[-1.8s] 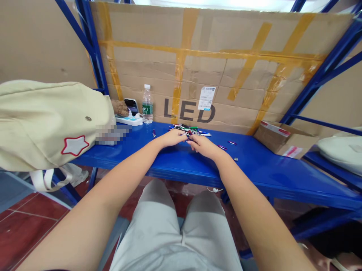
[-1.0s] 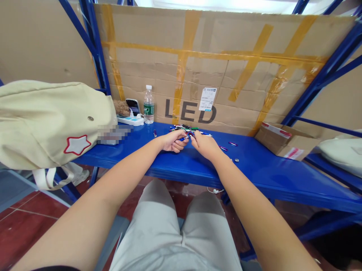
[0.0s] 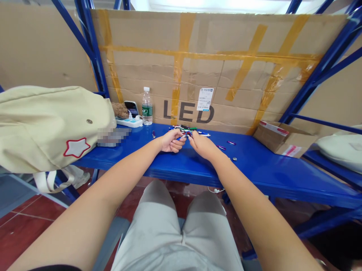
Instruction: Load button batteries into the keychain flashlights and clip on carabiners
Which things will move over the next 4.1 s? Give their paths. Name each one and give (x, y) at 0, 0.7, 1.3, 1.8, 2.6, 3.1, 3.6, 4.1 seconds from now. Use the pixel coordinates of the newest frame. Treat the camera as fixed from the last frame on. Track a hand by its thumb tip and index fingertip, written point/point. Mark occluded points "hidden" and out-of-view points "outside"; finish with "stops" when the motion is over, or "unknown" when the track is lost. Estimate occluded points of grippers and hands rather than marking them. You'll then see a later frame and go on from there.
blue keychain flashlight: (180, 139) (157, 125) (156, 130) (155, 134) hidden hidden hidden hidden
left hand: (184, 136)/(179, 139) (158, 128)/(161, 126) (155, 134)/(157, 132) (152, 136)/(153, 133) (177, 132)/(176, 132) (185, 139)/(185, 141) (182, 136)/(181, 138) (178, 132)/(179, 134)
right hand: (189, 138)/(191, 139) (199, 133)/(197, 137) (213, 138)/(211, 138) (201, 143)/(197, 140) (194, 139)/(190, 137) (193, 146)/(190, 145) (192, 148)/(191, 148) (183, 148)/(182, 147)

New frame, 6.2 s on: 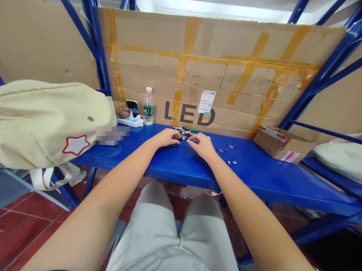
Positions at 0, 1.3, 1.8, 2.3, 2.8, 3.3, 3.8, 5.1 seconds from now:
purple keychain flashlight: (180, 139) (181, 139) (183, 140) (183, 138) (170, 122) (176, 138) (178, 139) (189, 141)
left hand: (179, 144)/(180, 140) (180, 145)/(181, 142) (182, 146)/(182, 143) (180, 142)/(180, 139) (171, 127)/(171, 124) (177, 143)/(178, 140) (177, 144)/(179, 141) (186, 145)/(187, 144)
right hand: (188, 141)/(188, 142) (201, 144)/(200, 145) (188, 140)/(188, 142) (189, 140)/(186, 138) (204, 135)/(202, 136) (218, 156)/(218, 156) (214, 159)/(212, 160) (194, 139)/(189, 136)

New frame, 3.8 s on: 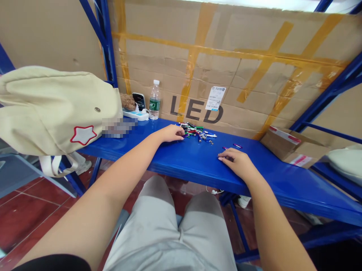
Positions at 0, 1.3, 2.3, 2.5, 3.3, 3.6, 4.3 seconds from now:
purple keychain flashlight: (183, 135) (195, 137) (200, 132) (201, 133) (199, 133) (197, 130) (197, 134)
left hand: (183, 139)/(184, 137) (192, 142)/(193, 141) (197, 133)/(195, 134) (197, 133)/(195, 134) (195, 135)/(197, 132) (197, 131)/(196, 129) (197, 136)/(200, 133)
right hand: (220, 157)/(217, 158) (200, 136)/(196, 132) (203, 132)/(202, 129) (203, 132)/(202, 129) (203, 131)/(202, 130) (216, 138)/(217, 138) (221, 135)/(220, 140)

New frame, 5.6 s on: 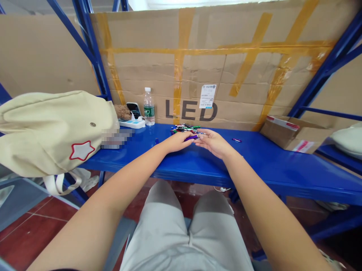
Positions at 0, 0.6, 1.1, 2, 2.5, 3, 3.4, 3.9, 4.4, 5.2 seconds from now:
purple keychain flashlight: (192, 138) (193, 139) (193, 138) (194, 138) (192, 134) (177, 132) (173, 138) hidden hidden hidden
blue keychain flashlight: hidden hidden hidden hidden hidden hidden hidden (177, 138) (180, 138) (191, 138)
left hand: (194, 140)/(197, 138) (195, 142)/(194, 141) (192, 141)/(194, 137) (192, 140)/(194, 137) (190, 136)/(191, 133) (178, 133)/(175, 133) (161, 137)/(152, 143) (177, 132)/(175, 132) (184, 142)/(185, 136) (192, 142)/(192, 139)
right hand: (199, 137)/(197, 130) (195, 141)/(193, 142) (195, 141)/(200, 147) (201, 138)/(202, 145) (199, 135)/(201, 144) (205, 136)/(206, 139) (220, 135)/(219, 138) (218, 145)/(220, 148) (219, 149)/(217, 150) (202, 141)/(200, 141)

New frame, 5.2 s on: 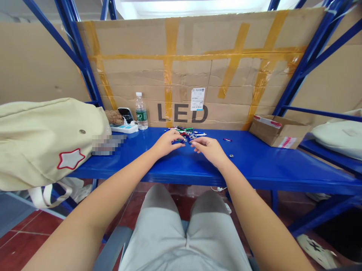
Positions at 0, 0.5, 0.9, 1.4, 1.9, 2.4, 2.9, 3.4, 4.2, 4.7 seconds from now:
left hand: (184, 145)/(184, 141) (185, 146)/(187, 142) (185, 148)/(188, 146) (184, 146)/(188, 143) (180, 143)/(182, 144) (180, 145)/(179, 146) (167, 136)/(171, 135) (174, 143)/(175, 142) (177, 145)/(183, 140) (175, 141)/(178, 140)
right hand: (193, 143)/(191, 143) (192, 143)/(191, 143) (192, 144)/(190, 144) (196, 143)/(194, 142) (199, 144)/(195, 144) (199, 145)/(196, 146) (176, 151)/(176, 150) (180, 140)/(180, 139) (177, 143)/(176, 141) (180, 143)/(178, 143)

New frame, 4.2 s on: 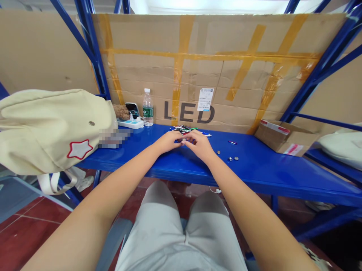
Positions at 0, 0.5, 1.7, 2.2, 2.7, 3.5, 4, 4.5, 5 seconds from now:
dark purple keychain flashlight: (179, 141) (178, 139) (178, 137) (179, 142) (180, 143) stops
silver button battery: (219, 152) (219, 152) hidden hidden (225, 155) (190, 144) (186, 147) hidden hidden
left hand: (183, 143)/(189, 139) (180, 140)/(184, 139) (182, 138)/(185, 137) (181, 145)/(184, 144) (182, 146)/(184, 145) (187, 151)/(187, 151) stops
right hand: (183, 141)/(182, 139) (187, 141)/(184, 141) (195, 136)/(195, 135) (216, 152)/(216, 151) (230, 150)/(227, 150) (193, 144)/(193, 144) (187, 147)/(186, 145) (232, 151)/(232, 150) (234, 156)/(227, 153)

